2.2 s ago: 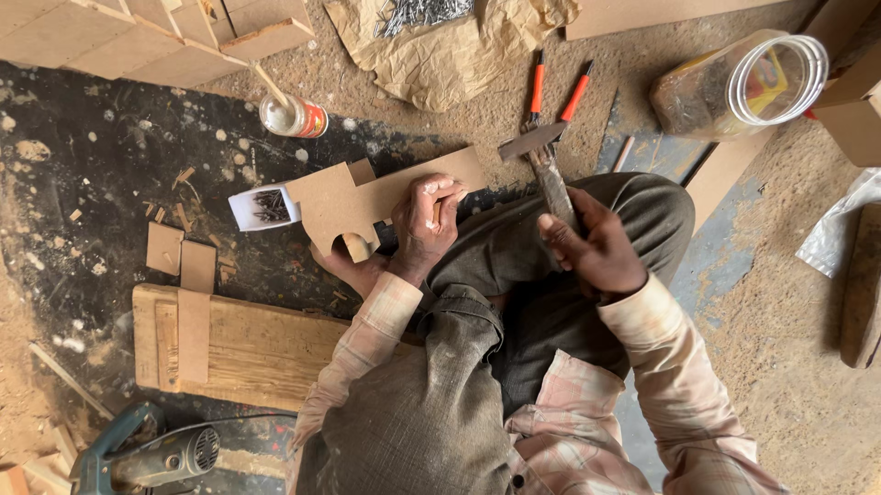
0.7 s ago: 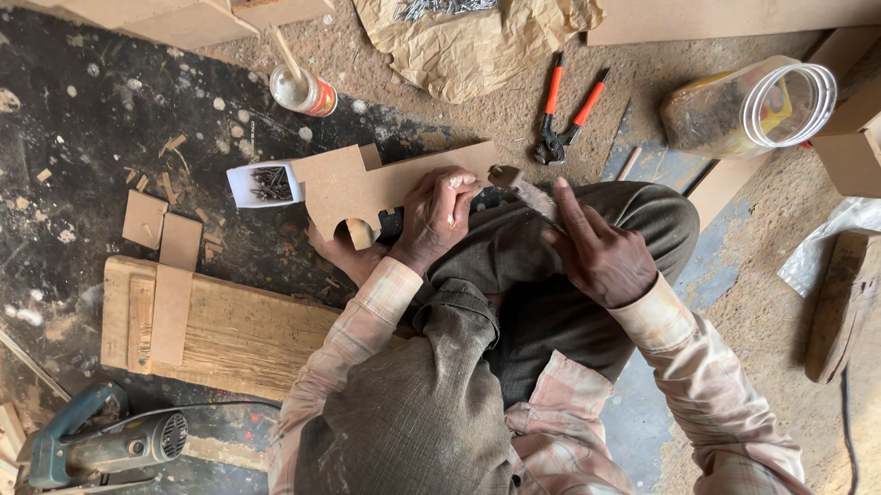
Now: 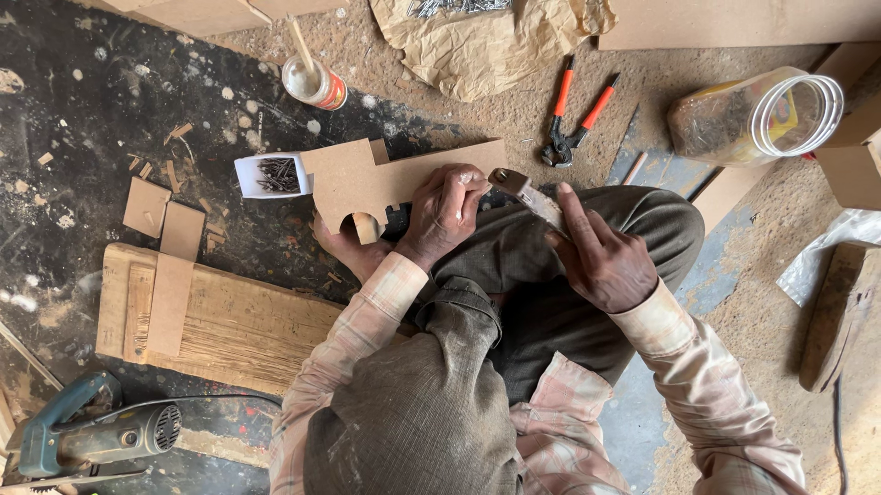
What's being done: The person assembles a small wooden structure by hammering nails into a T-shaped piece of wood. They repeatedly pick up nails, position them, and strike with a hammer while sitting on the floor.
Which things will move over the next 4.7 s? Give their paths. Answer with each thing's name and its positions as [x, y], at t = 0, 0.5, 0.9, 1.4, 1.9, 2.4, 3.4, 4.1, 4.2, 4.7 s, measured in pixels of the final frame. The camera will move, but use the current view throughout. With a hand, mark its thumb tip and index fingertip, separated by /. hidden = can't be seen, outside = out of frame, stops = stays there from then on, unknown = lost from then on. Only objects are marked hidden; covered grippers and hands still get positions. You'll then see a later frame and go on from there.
hammer with wooden handle: [531, 198] [519, 202] [524, 197] [525, 199] [494, 140] [495, 147] [505, 136] [506, 130] [510, 126] [518, 114]
left hand: [480, 183]/[474, 179] [481, 185]/[473, 175] [481, 183]/[471, 172] [480, 183]/[470, 171] [479, 185]/[472, 162] [469, 189]/[486, 155] [482, 193]/[473, 132] stops
right hand: [550, 239]/[567, 181] [545, 240]/[553, 185] [551, 237]/[556, 183] [551, 237]/[555, 183] [502, 193]/[517, 107] [506, 192]/[508, 119] [502, 195]/[519, 105] [504, 194]/[522, 102] [504, 195]/[528, 96] [512, 168]/[527, 97]

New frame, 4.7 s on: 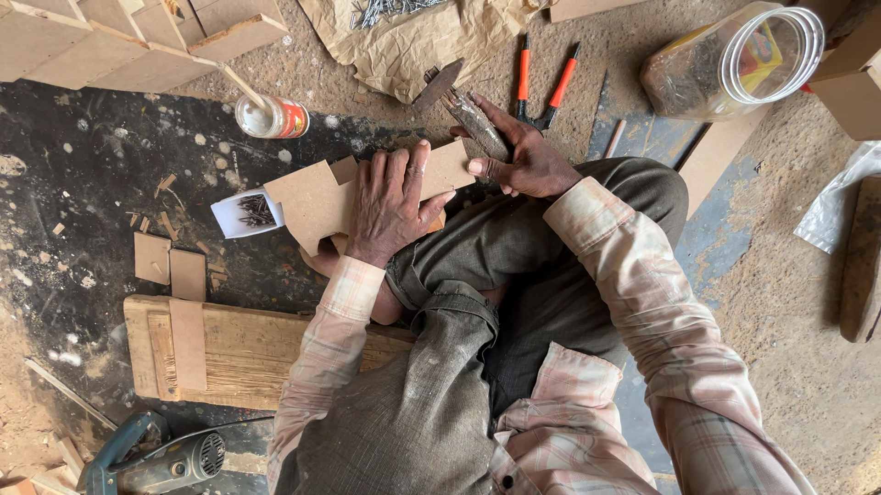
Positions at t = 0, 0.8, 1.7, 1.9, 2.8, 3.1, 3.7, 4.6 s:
hammer with wooden handle: [465, 113] [471, 108] [465, 113] [462, 114] [466, 198] [466, 201] [470, 198] [481, 186]
right hand: [468, 170]/[474, 92] [474, 158]/[479, 93] [462, 173]/[466, 100] [461, 173]/[467, 100] [510, 237]/[478, 197] [509, 238]/[479, 199] [505, 234]/[484, 194] [512, 230]/[495, 185]

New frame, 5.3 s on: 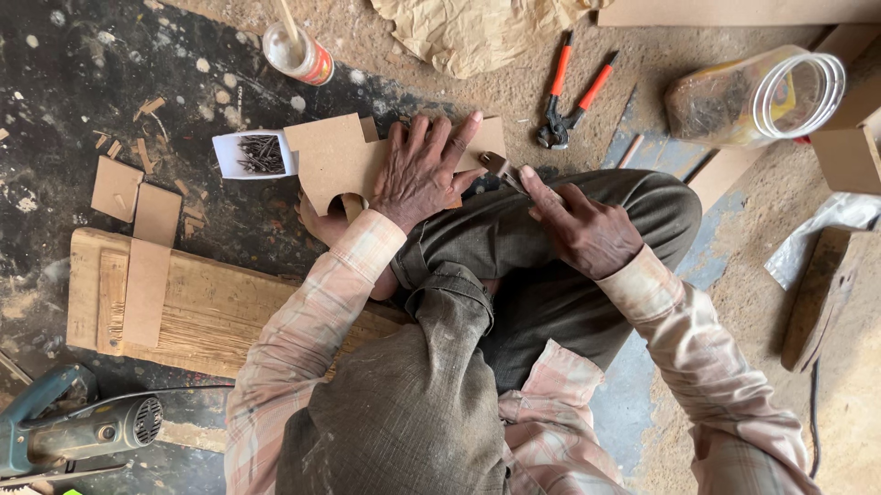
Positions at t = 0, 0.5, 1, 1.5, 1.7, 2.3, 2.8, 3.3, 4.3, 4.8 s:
hammer with wooden handle: [511, 176] [507, 179] [536, 157] [542, 100] [544, 100] [546, 99] [545, 98] [507, 99] [507, 99] [538, 103]
T-shaped wooden panel with round notch: [383, 161] [383, 161] [382, 160] [405, 156] [406, 156] [407, 154] [403, 150] [410, 150] [446, 156] [383, 225]
left hand: [479, 175]/[473, 112] [477, 175]/[475, 112] [481, 173]/[476, 109] [489, 153]/[500, 82] [481, 150]/[506, 103] [487, 141]/[498, 106] [468, 177]/[467, 101] [454, 181]/[480, 111] [482, 181]/[488, 114] [405, 198]/[419, 194]
right hand: [540, 222]/[528, 173] [540, 222]/[525, 176] [547, 209]/[562, 155] [507, 147]/[566, 83] [508, 145]/[564, 86] [511, 145]/[563, 85] [512, 144]/[564, 85] [489, 177]/[539, 76] [492, 171]/[538, 77] [513, 162]/[553, 88]

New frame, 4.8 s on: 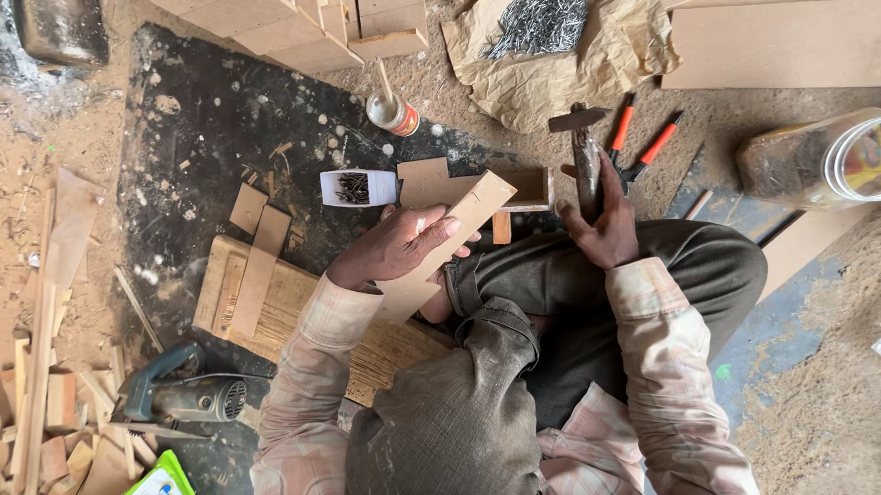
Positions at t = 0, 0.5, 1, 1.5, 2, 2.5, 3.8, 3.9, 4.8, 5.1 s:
hammer with wooden handle: [585, 155] [579, 180] [562, 213] [536, 223] [579, 189] [499, 220] [314, 278] [319, 280] [307, 273] [340, 257]
T-shaped wooden panel with round notch: [434, 247] [435, 250] [446, 264] [431, 275] [430, 285] [322, 327] [291, 341] [291, 341] [286, 339] [276, 350]
small metal nail: [476, 194] [484, 215] [481, 229] [477, 241] [474, 252] hidden hidden hidden hidden hidden
left hand: [452, 226]/[467, 225] [460, 236]/[445, 232] [486, 254]/[466, 252] [479, 259]/[460, 258] [462, 286]/[439, 252] [354, 324]/[315, 306] [321, 310]/[291, 297] [321, 311]/[290, 298] [319, 312]/[286, 299] [296, 318]/[279, 314]
right hand: [560, 205]/[599, 143] [531, 240]/[575, 177] [524, 240]/[552, 197] [511, 245]/[551, 193] [545, 231]/[587, 175] [474, 264]/[483, 243] [321, 301]/[292, 275] [331, 300]/[299, 277] [320, 294]/[285, 267] [335, 286]/[340, 247]

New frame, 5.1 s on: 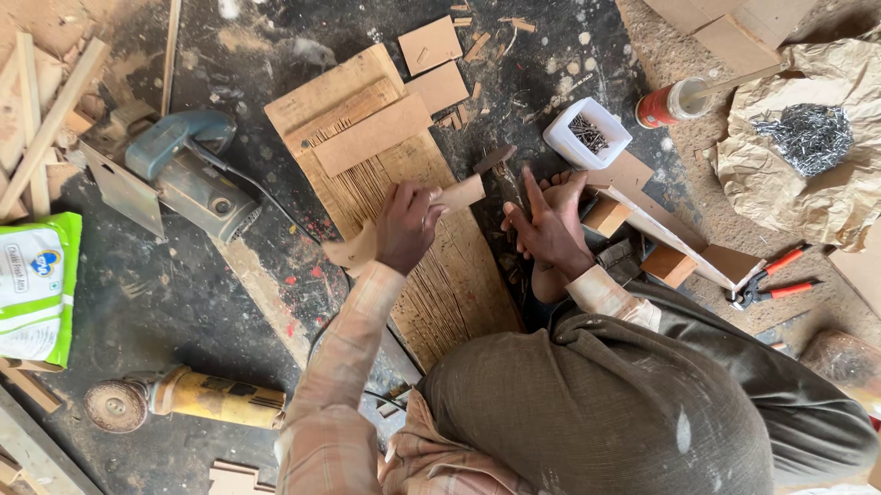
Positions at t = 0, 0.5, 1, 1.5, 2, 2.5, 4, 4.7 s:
hammer with wooden handle: [507, 180] [554, 224] stops
T-shaped wooden panel with round notch: [399, 224] [428, 200] [565, 209] [693, 248] [703, 242] [742, 240] [726, 221] [724, 220]
small metal nail: hidden hidden [697, 257] [801, 302] [826, 316] [843, 325] hidden hidden
left hand: [444, 209]/[436, 193] [496, 228]/[508, 213] [648, 218]/[653, 204] [732, 298]/[794, 240] [733, 287]/[794, 240] [737, 282]/[818, 243] [720, 277]/[780, 244] [716, 276]/[778, 242]
right hand: [510, 210]/[527, 173] [588, 205]/[644, 140] [688, 253]/[824, 217] [778, 297]/outside [756, 298]/[784, 287] [850, 333]/outside [759, 299]/[813, 279] [755, 296]/[816, 278]

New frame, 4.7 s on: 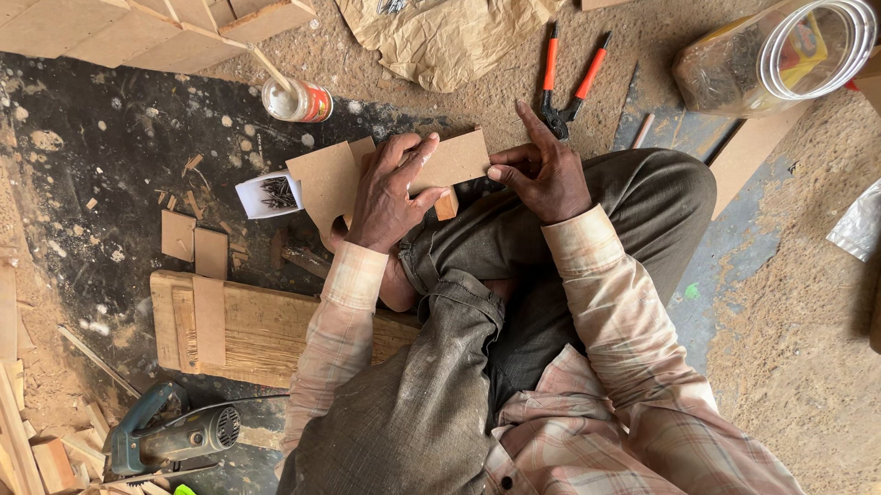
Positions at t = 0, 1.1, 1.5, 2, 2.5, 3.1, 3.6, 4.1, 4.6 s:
small metal nail: hidden hidden hidden hidden hidden hidden [377, 50] [405, 71] hidden
left hand: [443, 196]/[433, 135] [443, 195]/[433, 137] [284, 174]/[268, 167] [367, 51]/[367, 35] [330, 31]/[335, 36] [346, 50]/[332, 39] [374, 53]/[372, 39] [388, 71]/[391, 70] [375, 18]/[367, 8]
right hand: [489, 176]/[524, 99] [487, 181]/[476, 113] [479, 182]/[474, 102] [484, 181]/[476, 102] [484, 174]/[480, 93] [487, 175]/[486, 92] stops

